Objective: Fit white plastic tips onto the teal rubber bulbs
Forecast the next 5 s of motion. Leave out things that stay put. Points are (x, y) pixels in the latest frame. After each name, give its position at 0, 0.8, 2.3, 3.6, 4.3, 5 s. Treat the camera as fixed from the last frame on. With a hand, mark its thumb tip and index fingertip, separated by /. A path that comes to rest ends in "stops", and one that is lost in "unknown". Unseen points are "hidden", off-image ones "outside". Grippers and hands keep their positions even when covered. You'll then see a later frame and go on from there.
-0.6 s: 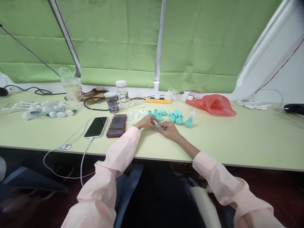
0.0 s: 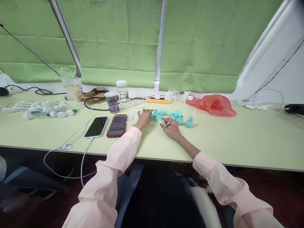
teal rubber bulb: (152, 114) (156, 120) (156, 123) (156, 123) (165, 129) (166, 124)
white plastic tip: (162, 122) (162, 122) (162, 126) (163, 123) (169, 120) (164, 118)
left hand: (151, 118)/(154, 111) (156, 124)/(159, 118) (158, 126)/(160, 122) (146, 111)/(148, 108) (141, 115)/(143, 114) (156, 114)/(157, 109)

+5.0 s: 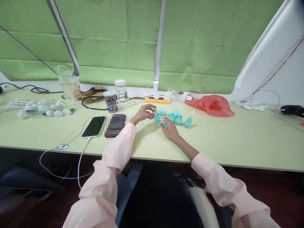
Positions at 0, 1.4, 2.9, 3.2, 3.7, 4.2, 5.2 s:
teal rubber bulb: (165, 125) (165, 127) hidden hidden (178, 126) stops
white plastic tip: (162, 118) (161, 125) (185, 117) (183, 117) hidden hidden hidden
left hand: (155, 114)/(156, 109) (159, 125)/(160, 124) (143, 125)/(146, 124) (143, 124)/(146, 123) (159, 122)/(159, 120) (150, 116)/(152, 114) (147, 117)/(148, 111)
right hand: (163, 124)/(162, 119) (164, 128)/(164, 127) (183, 117)/(188, 110) (177, 116)/(181, 111) (158, 126)/(157, 124) (161, 124)/(159, 124) (161, 125)/(159, 125)

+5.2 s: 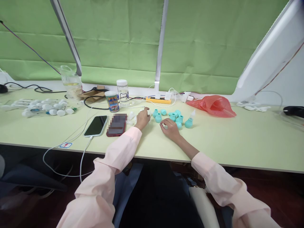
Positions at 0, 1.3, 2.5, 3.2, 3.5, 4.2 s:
white plastic tip: hidden (156, 127) (158, 126) (160, 126) (163, 122) (162, 119)
left hand: (148, 117)/(149, 110) (154, 129)/(154, 129) (155, 127)/(153, 130) (158, 125)/(155, 127) (157, 117)/(160, 109) (160, 123)/(161, 118)
right hand: (162, 124)/(160, 124) (159, 128)/(158, 129) (158, 128)/(155, 126) (159, 128)/(157, 124) (161, 123)/(160, 117) (163, 121)/(164, 117)

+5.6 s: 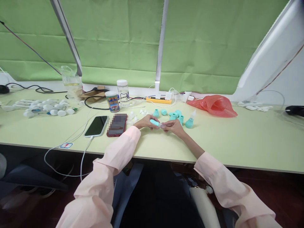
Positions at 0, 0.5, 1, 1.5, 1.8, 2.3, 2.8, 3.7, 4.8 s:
teal rubber bulb: (154, 122) (156, 124) (157, 124) (157, 121) (157, 120) (156, 119) (165, 123) (167, 122) (168, 126)
white plastic tip: (161, 125) (162, 127) (163, 128) (164, 123) (164, 119) (160, 114) (163, 117) (162, 115) (160, 123)
left hand: (159, 129)/(160, 124) (161, 130)/(161, 125) (162, 131)/(162, 126) (162, 126)/(162, 122) (161, 123)/(160, 122) (161, 118)/(161, 119) (163, 122)/(164, 119) (145, 115)/(145, 114) (155, 122)/(157, 119)
right hand: (162, 127)/(161, 125) (163, 128)/(164, 122) (164, 128)/(167, 121) (165, 122)/(169, 118) (171, 118)/(172, 114) (167, 121)/(170, 112) (162, 125)/(164, 117) (164, 124)/(164, 116) (164, 127)/(163, 124)

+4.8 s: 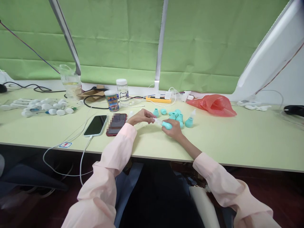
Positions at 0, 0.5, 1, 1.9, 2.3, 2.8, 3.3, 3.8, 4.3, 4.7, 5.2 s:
teal rubber bulb: (167, 125) (167, 127) (166, 126) (163, 125) (165, 122) (162, 120) stops
white plastic tip: (159, 122) (159, 123) (158, 123) (159, 119) (164, 113) (167, 115) (165, 113) stops
left hand: (154, 121)/(157, 119) (155, 122)/(157, 121) (156, 123)/(158, 121) (157, 117)/(160, 115) (143, 110)/(143, 107) (140, 122)/(141, 119) unknown
right hand: (164, 126)/(162, 124) (163, 127)/(162, 124) (162, 126)/(162, 124) (161, 124)/(161, 121) (165, 120)/(167, 115) (165, 120)/(169, 112) (166, 119)/(172, 111) (160, 126)/(159, 122) (160, 126)/(160, 123) stops

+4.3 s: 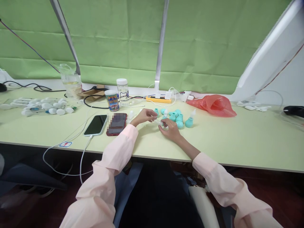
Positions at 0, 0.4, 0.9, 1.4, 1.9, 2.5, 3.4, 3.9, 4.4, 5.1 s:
left hand: (155, 119)/(156, 118) (146, 123)/(147, 122) (156, 123)/(156, 123) (156, 123)/(157, 122) (156, 124)/(158, 122) (159, 125)/(160, 121) (160, 124)/(161, 122) (159, 123)/(160, 119) (159, 122)/(160, 117) (154, 115)/(156, 110)
right hand: (160, 126)/(160, 123) (161, 127)/(160, 124) (160, 128)/(159, 125) (160, 127)/(160, 124) (161, 125)/(161, 124) (161, 122)/(162, 123) (163, 122)/(162, 122) (171, 118)/(170, 119) (175, 119)/(174, 114) (175, 120)/(178, 113)

